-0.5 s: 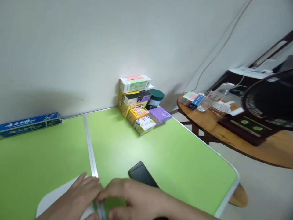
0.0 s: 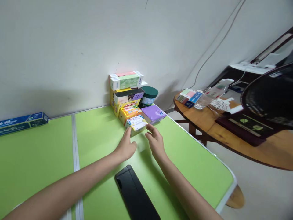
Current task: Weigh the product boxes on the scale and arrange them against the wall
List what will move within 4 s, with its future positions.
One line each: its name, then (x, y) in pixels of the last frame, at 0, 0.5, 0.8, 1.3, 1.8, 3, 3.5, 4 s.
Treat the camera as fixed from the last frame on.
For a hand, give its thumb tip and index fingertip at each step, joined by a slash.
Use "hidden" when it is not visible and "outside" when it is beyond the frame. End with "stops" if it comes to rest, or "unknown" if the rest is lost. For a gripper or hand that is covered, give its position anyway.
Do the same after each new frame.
small yellow and white box: (137, 125) (138, 134) (122, 148) (52, 211) (37, 173) (6, 136) (2, 135) (2, 135)
right hand: (146, 133)/(147, 124) (144, 137)/(145, 126) (130, 154)/(130, 144) (63, 215)/(60, 201) (31, 181)/(28, 172) (9, 139)/(11, 124) outside (140, 131)/(142, 120)

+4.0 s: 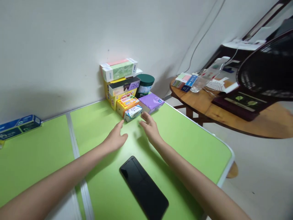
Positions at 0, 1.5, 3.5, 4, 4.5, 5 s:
small blue and white box: (133, 113) (43, 190) outside stops
orange soap pack: (127, 105) (127, 105) (127, 105) (127, 105) (130, 106) (120, 136)
left hand: (126, 134)/(125, 121) outside/(8, 206) outside/(50, 202) (130, 165)/(126, 138) (126, 125)/(119, 110) (110, 164)/(102, 141)
right hand: (140, 122)/(141, 111) (39, 202)/(31, 190) outside (128, 150)/(120, 151) (134, 112)/(137, 101) (131, 149)/(129, 131)

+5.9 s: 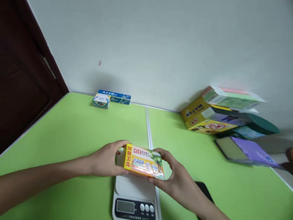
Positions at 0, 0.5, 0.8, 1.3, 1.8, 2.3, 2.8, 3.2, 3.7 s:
orange soap pack: (143, 162) (144, 163) (129, 120) (123, 114) (119, 105) (119, 104) (115, 104) (114, 104) (112, 103)
left hand: (130, 175)/(131, 144) (125, 170)/(132, 142) (117, 123)/(123, 110) (112, 120)/(117, 111) (111, 110)/(114, 104) (111, 109)/(113, 103) (107, 107)/(110, 102) (105, 107)/(108, 102) (107, 113)/(112, 107)
right hand: (151, 176)/(153, 152) (155, 168)/(152, 146) (134, 127)/(136, 115) (127, 124)/(128, 113) (124, 113)/(124, 104) (120, 112)/(129, 100) (115, 110)/(123, 99) (113, 110)/(122, 100) (118, 121)/(119, 114)

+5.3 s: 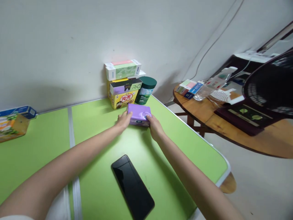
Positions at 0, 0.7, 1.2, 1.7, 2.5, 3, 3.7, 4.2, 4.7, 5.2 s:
purple tissue pack: (139, 114) (62, 177) (69, 182) (61, 173) (34, 167) (17, 159) outside outside outside outside
left hand: (132, 112)/(132, 111) outside/(5, 203) outside/(4, 202) outside outside outside outside outside outside outside/(3, 185)
right hand: (146, 116)/(144, 113) (30, 218)/(61, 169) (48, 187)/(63, 172) (28, 185)/(48, 166) outside/(21, 159) outside/(9, 146) outside outside outside outside

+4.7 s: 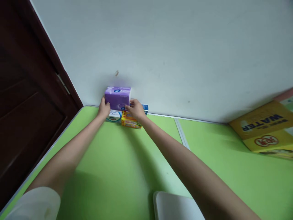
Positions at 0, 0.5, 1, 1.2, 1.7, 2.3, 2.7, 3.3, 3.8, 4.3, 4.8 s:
black and silver R&O box: outside outside outside outside outside (268, 196) outside (169, 177) (123, 111) stops
left hand: (109, 103)/(107, 95) outside/(165, 187) outside outside outside outside/(244, 177) outside/(168, 208) (136, 176)/(137, 156) (109, 111)/(107, 104) (107, 116)/(104, 106) outside
right hand: (126, 106)/(127, 102) outside unknown

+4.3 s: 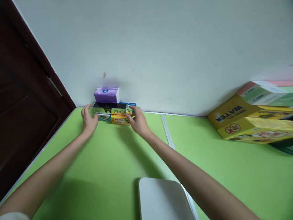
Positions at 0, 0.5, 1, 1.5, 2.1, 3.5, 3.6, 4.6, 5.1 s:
yellow snack box: (254, 131) (254, 131) (254, 131) (267, 130) (259, 169) (71, 110) (75, 110) (87, 102) (85, 102)
left hand: (98, 115)/(94, 105) outside/(205, 212) outside/(290, 185) (260, 139)/(247, 119) (220, 170)/(217, 151) (76, 115)/(54, 113) (80, 114)/(62, 109) (94, 110)/(76, 101) (93, 111)/(80, 102)
right hand: (128, 116)/(127, 109) outside outside (283, 145)/outside outside/(288, 178) (82, 111)/(81, 105) (83, 112)/(83, 106) (90, 130)/(90, 119) (91, 129)/(90, 117)

